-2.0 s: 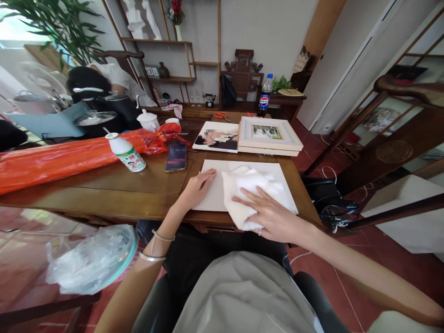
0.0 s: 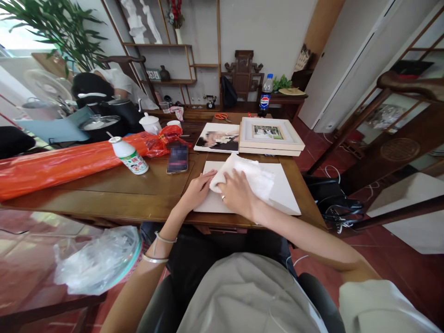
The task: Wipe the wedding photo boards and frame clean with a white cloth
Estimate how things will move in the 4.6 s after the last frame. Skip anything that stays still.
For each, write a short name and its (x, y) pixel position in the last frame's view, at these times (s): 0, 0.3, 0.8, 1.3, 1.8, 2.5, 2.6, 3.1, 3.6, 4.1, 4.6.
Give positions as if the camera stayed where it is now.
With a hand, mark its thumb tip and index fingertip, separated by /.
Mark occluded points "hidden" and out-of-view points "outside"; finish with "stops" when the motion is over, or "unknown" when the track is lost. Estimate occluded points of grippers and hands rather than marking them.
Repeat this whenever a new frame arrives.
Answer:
white cloth: (243, 179) (230, 205) (236, 167) (254, 168) (282, 194) (277, 181) (284, 196) (276, 173) (283, 209) (275, 174) (258, 196)
right hand: (222, 192)/(218, 188) (214, 238)/(206, 232) (227, 174)/(216, 170) (257, 174)/(242, 172) (300, 218)/(280, 221) (275, 192)/(274, 191) (287, 210)/(285, 209) (267, 177)/(270, 176) (295, 234)/(305, 224) (268, 172)/(267, 168) (264, 220)/(254, 222)

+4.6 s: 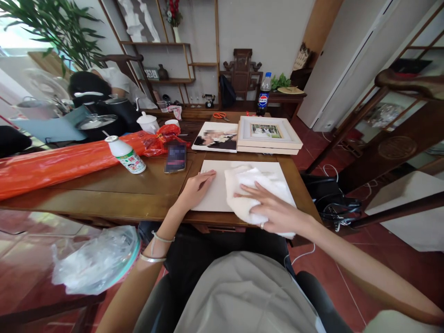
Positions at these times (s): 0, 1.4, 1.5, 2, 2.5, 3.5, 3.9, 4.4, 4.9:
white cloth: (255, 194) (240, 180) (239, 192) (248, 170) (236, 189) (231, 168) (240, 166) (273, 159) (279, 195)
right hand: (262, 219)/(252, 221) (227, 210)/(226, 204) (222, 225)/(223, 219) (226, 178)/(227, 177) (206, 203)/(211, 199) (222, 171)/(213, 166) (236, 168)/(224, 163) (275, 171)/(259, 169) (301, 213)/(280, 219)

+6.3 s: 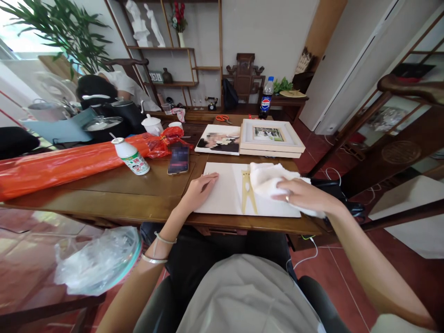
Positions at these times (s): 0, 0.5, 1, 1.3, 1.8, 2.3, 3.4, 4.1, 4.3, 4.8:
white cloth: (281, 185) (281, 175) (285, 207) (279, 182) (279, 197) (272, 170) (245, 194) (232, 204) (235, 197) (230, 169)
right hand: (274, 197)/(280, 200) (271, 181)/(277, 184) (295, 233)/(305, 237) (268, 188)/(273, 188) (291, 226)/(283, 229) (259, 184)/(257, 184) (244, 225)/(230, 225) (202, 226)/(203, 220) (214, 220)/(209, 214) (213, 167)/(209, 168)

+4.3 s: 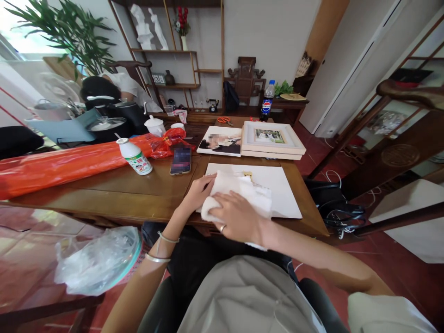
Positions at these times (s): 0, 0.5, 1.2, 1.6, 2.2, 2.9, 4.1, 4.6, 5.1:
white cloth: (237, 198) (232, 170) (271, 172) (279, 194) (285, 206) (268, 189) (275, 189) (272, 179) (264, 174)
right hand: (216, 220)/(211, 215) (215, 168)/(212, 169) (274, 190)/(264, 185) (292, 212)/(273, 210) (302, 228)/(280, 235) (250, 209)/(247, 206) (280, 213)/(273, 207) (268, 198)/(262, 194) (260, 186)/(255, 175)

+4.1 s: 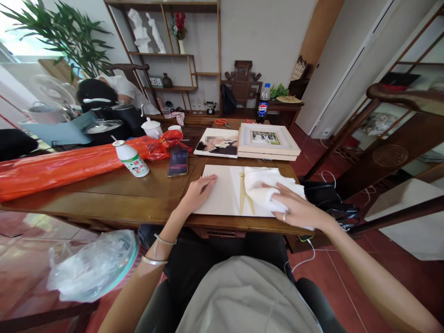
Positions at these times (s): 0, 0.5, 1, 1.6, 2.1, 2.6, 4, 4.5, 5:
white cloth: (271, 190) (268, 180) (260, 175) (256, 194) (251, 174) (243, 174) (239, 188) (246, 172) (242, 193)
right hand: (276, 213)/(270, 208) (264, 199)/(258, 195) (256, 186)/(251, 176) (259, 220)/(248, 218) (239, 178)/(235, 173) (233, 175)/(227, 167) (217, 210)/(211, 203) (239, 185)/(227, 180) (247, 218)/(231, 211)

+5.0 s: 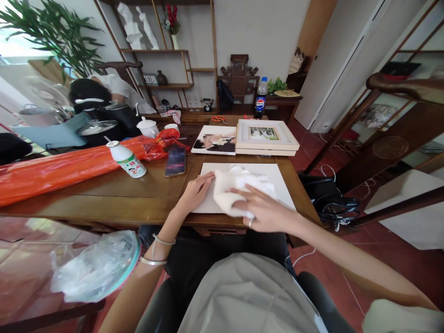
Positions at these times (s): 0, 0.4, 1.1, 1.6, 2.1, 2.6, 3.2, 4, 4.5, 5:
white cloth: (241, 191) (256, 171) (265, 165) (273, 196) (267, 167) (269, 180) (233, 195) (242, 182) (241, 169) (265, 173)
left hand: (213, 179)/(218, 176) (212, 180)/(218, 177) (213, 181)/(218, 177) (214, 182)/(217, 177) (213, 182)/(217, 177) (213, 182)/(217, 177) (210, 183)/(219, 178) (212, 182)/(217, 179) (212, 181)/(216, 179) (197, 177)/(199, 173)
right hand: (246, 216)/(230, 209) (255, 186)/(243, 180) (270, 179)/(259, 175) (271, 227)/(268, 225) (261, 177)/(257, 173) (263, 191)/(261, 188) (232, 224)/(219, 222) (230, 193)/(223, 183) (231, 173)/(225, 167) (257, 178)/(250, 171)

